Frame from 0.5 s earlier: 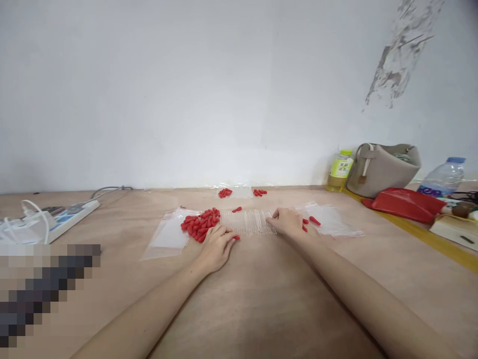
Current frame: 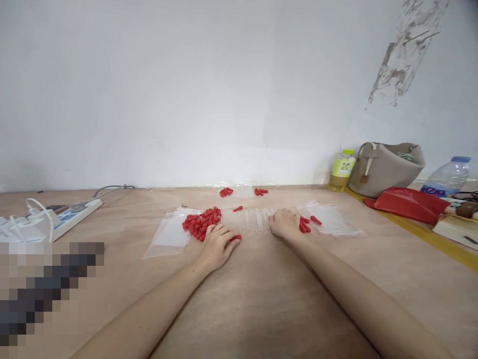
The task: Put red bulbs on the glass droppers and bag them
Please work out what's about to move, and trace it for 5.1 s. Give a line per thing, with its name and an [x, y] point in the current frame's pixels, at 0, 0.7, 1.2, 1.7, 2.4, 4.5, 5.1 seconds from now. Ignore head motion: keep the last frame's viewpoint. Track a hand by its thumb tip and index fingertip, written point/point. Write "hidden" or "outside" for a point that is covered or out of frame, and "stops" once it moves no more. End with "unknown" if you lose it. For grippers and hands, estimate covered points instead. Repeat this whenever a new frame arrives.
red rubber bulb: [237, 237] [238, 236] [237, 237] [238, 242] [241, 246] [287, 212] [287, 212]
clear glass dropper tube: hidden [251, 237] [250, 238] [249, 242] [251, 246] [290, 224] [290, 224]
left hand: [239, 239]/[241, 238] [241, 239]/[243, 235] [242, 240]/[244, 240] [244, 244]/[246, 246] [246, 249]/[245, 251] [265, 216]/[253, 217] [257, 215]/[253, 220]
right hand: [272, 214]/[276, 217] [257, 239]/[249, 237] [256, 240]/[246, 237] [255, 242]/[247, 242] [252, 245]/[249, 250] unknown

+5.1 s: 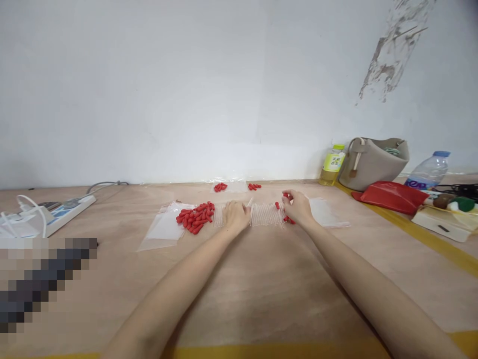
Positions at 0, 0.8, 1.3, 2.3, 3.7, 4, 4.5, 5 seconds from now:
red rubber bulb: [288, 196] [247, 227] [247, 228] [248, 232] [247, 236] [247, 239] [250, 224] [282, 193]
clear glass dropper tube: [249, 204] [233, 229] [233, 231] [234, 235] [234, 237] [235, 239] [238, 230] [280, 208]
left hand: [248, 209]/[245, 214] [226, 232]/[228, 233] [229, 235]/[232, 235] [228, 236]/[230, 243] [231, 239]/[233, 240] [234, 240]/[236, 240] [235, 239]/[237, 231] [231, 239]/[233, 223]
right hand: [285, 198]/[283, 193] [248, 230]/[243, 228] [246, 232]/[241, 232] [247, 235]/[242, 237] [244, 240]/[244, 239] [243, 242]/[244, 241] [245, 228]/[245, 223] [277, 194]/[277, 195]

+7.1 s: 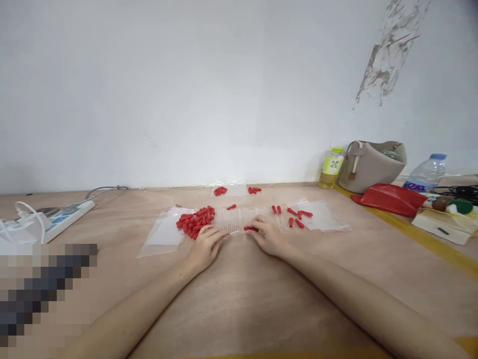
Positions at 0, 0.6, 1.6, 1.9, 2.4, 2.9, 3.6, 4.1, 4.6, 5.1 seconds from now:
red rubber bulb: [250, 228] [248, 234] [248, 242] [247, 243] [275, 198] [279, 202] [280, 211] stops
clear glass dropper tube: [235, 232] [235, 236] [237, 242] [237, 244] [263, 214] [281, 217] [284, 221] stops
red rubber bulb: [232, 206] [232, 206] [232, 206] [232, 206] [232, 206] [232, 206] [232, 206] [233, 206] [227, 226] [227, 233]
clear glass dropper tube: hidden hidden hidden hidden hidden hidden hidden hidden [277, 202] [240, 233]
left hand: [224, 237]/[231, 233] [227, 240]/[235, 236] [228, 246]/[239, 243] [229, 246]/[238, 243] [224, 237]/[228, 225] [228, 240]/[233, 234] [228, 209]/[229, 206] [236, 203]/[235, 199] [228, 224]/[232, 219] [228, 235]/[232, 233]
right hand: [250, 231]/[245, 230] [247, 238]/[241, 236] [244, 247]/[242, 246] [242, 247]/[240, 245] [266, 205]/[268, 202] [275, 203]/[275, 203] [289, 212]/[291, 215] [286, 211]/[291, 212] [276, 204]/[278, 209] [250, 236]/[243, 235]

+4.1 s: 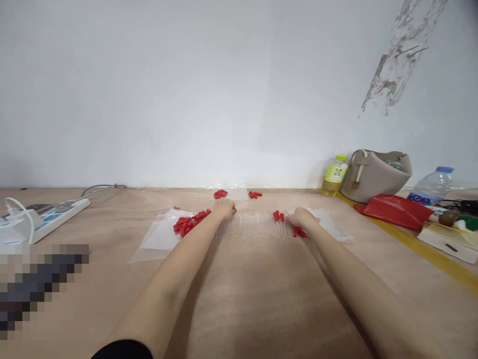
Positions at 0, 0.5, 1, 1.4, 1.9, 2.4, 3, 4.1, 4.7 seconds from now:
red rubber bulb: [234, 210] [228, 233] [227, 240] [228, 244] [230, 252] [231, 255] [248, 215] [281, 213] [281, 213]
clear glass dropper tube: hidden [279, 209] [241, 241] [240, 244] [240, 250] [241, 254] [261, 223] hidden hidden
left hand: [236, 207]/[236, 203] [228, 231]/[232, 225] [228, 242]/[232, 239] [230, 244]/[235, 244] [234, 252]/[236, 255] [235, 257]/[236, 259] [230, 246]/[233, 233] [227, 247]/[229, 246] [211, 214]/[206, 218]
right hand: [288, 218]/[293, 219] [279, 211]/[280, 216] [251, 245]/[244, 243] [249, 247]/[243, 246] [248, 249]/[242, 251] [245, 253]/[246, 259] [258, 236]/[253, 239] [290, 221]/[297, 230] [287, 213]/[289, 220]

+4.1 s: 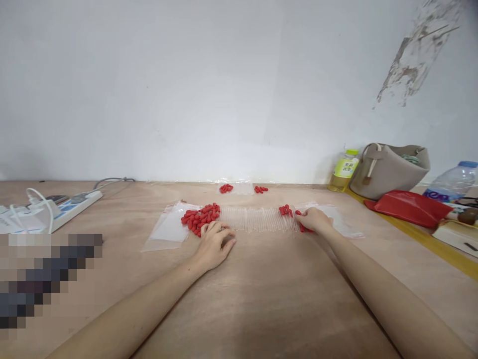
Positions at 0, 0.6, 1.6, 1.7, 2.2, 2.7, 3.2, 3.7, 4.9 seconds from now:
red rubber bulb: hidden [210, 208] [235, 238] [240, 237] [235, 234] [236, 240] [234, 241] [235, 244] [293, 209]
clear glass dropper tube: hidden hidden [258, 225] [258, 224] [250, 232] [250, 239] [247, 241] [246, 244] [293, 223]
left hand: [233, 239]/[234, 238] [216, 207]/[212, 211] [234, 242]/[239, 244] [240, 241]/[246, 240] [240, 239]/[241, 238] [240, 242]/[243, 244] [241, 244]/[240, 245] [243, 246]/[242, 248] [230, 237]/[233, 236]
right hand: [296, 216]/[303, 225] [293, 207]/[295, 215] [267, 227]/[264, 229] [268, 226]/[263, 227] [260, 234]/[253, 233] [257, 239]/[250, 240] [256, 241]/[252, 245] [251, 243]/[249, 250] [296, 220]/[295, 220]

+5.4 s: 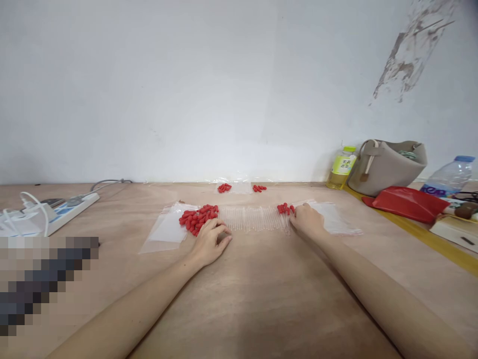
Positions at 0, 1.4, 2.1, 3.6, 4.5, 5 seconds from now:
red rubber bulb: hidden [219, 199] [232, 231] [232, 248] [297, 210] [292, 211]
clear glass dropper tube: hidden [259, 222] [246, 233] [246, 247] [292, 222] [289, 223]
left hand: [229, 237]/[231, 236] [223, 199]/[220, 200] [236, 234]/[231, 231] [241, 249]/[242, 251] [236, 244]/[238, 243] [236, 245]/[238, 242]
right hand: [294, 214]/[296, 216] [263, 227]/[257, 222] [254, 236]/[252, 238] [250, 244]/[253, 253] [295, 212]/[297, 207] [292, 215]/[290, 214]

